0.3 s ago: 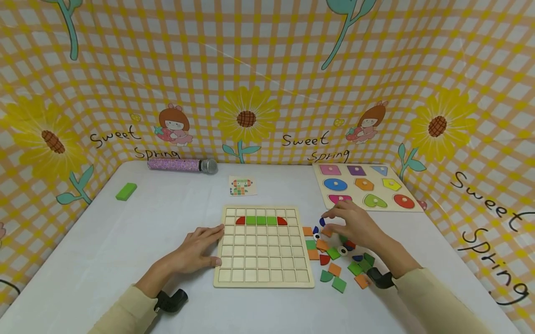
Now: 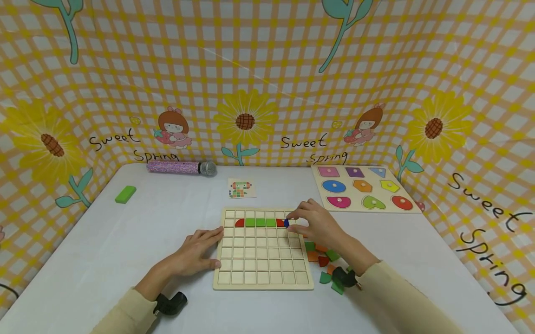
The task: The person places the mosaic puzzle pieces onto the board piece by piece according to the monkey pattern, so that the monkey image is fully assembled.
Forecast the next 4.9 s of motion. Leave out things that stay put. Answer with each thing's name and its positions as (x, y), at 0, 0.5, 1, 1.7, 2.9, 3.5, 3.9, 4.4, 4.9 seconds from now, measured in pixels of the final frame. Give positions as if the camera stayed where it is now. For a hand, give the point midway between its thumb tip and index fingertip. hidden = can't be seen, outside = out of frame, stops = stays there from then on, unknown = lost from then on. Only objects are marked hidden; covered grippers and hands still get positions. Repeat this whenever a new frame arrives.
blue semicircle tile: (286, 223) (239, 223) (230, 224) (231, 230) stops
orange square tile: (326, 233) (326, 233) (326, 233) (326, 233) (326, 233) (326, 233) (327, 233) (327, 232) (304, 227)
right hand: (302, 224) (255, 225) (245, 226) (246, 231) (308, 223) (340, 230) (341, 233) (341, 232) (320, 228)

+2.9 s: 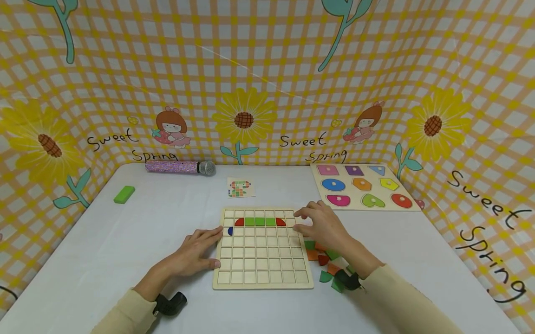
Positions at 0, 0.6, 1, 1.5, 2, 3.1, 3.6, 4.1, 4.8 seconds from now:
orange square tile: (326, 232) (326, 232) (327, 231) (326, 230) (304, 226) (245, 231) (240, 231) stops
right hand: (308, 222) (339, 228) (340, 232) (340, 230) (319, 227) (262, 230) (256, 230) (256, 229) (267, 235)

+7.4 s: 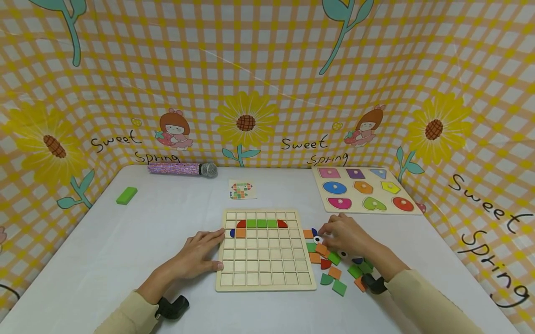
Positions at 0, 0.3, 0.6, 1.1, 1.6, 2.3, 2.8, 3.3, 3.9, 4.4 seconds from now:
round white eye tile: (318, 239) (319, 239) (318, 239) (309, 234) (278, 233) (253, 232) stops
right hand: (334, 239) (332, 240) (331, 239) (321, 235) (292, 233) (267, 231) (266, 231) (271, 228) (320, 231) (349, 246)

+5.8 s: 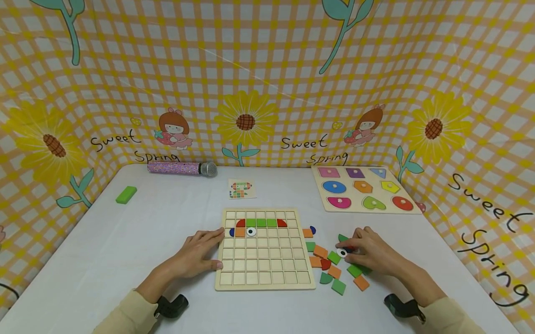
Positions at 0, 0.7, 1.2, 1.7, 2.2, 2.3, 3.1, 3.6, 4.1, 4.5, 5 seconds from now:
round white eye tile: (343, 252) (343, 253) (340, 250) (302, 238) (277, 228) (275, 226) (273, 231) stops
right hand: (353, 252) (354, 253) (351, 249) (316, 238) (291, 229) (289, 228) (287, 231) (288, 230) (310, 231) (329, 244) (335, 250)

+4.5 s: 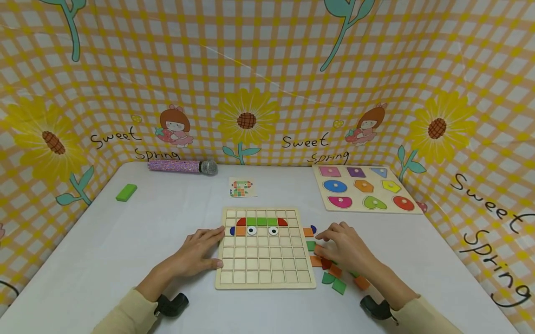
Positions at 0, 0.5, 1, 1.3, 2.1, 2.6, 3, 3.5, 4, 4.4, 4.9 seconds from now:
orange square tile: (319, 250) (320, 250) (320, 250) (315, 244) (285, 231) stops
right hand: (329, 244) (335, 250) (335, 250) (330, 245) (302, 230) (300, 231) (300, 229) (299, 230) (311, 225) (335, 226) (360, 241)

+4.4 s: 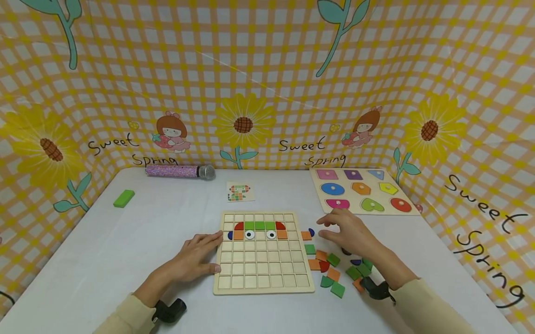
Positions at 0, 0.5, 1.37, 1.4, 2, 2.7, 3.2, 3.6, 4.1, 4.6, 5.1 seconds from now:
blue semicircle tile: (312, 232) (312, 232) (312, 232) (312, 232) (311, 232) (311, 228) (298, 231) (291, 233) stops
right hand: (332, 228) (356, 243) (329, 229) (328, 229) (325, 232) (323, 229) (310, 232) (303, 232) stops

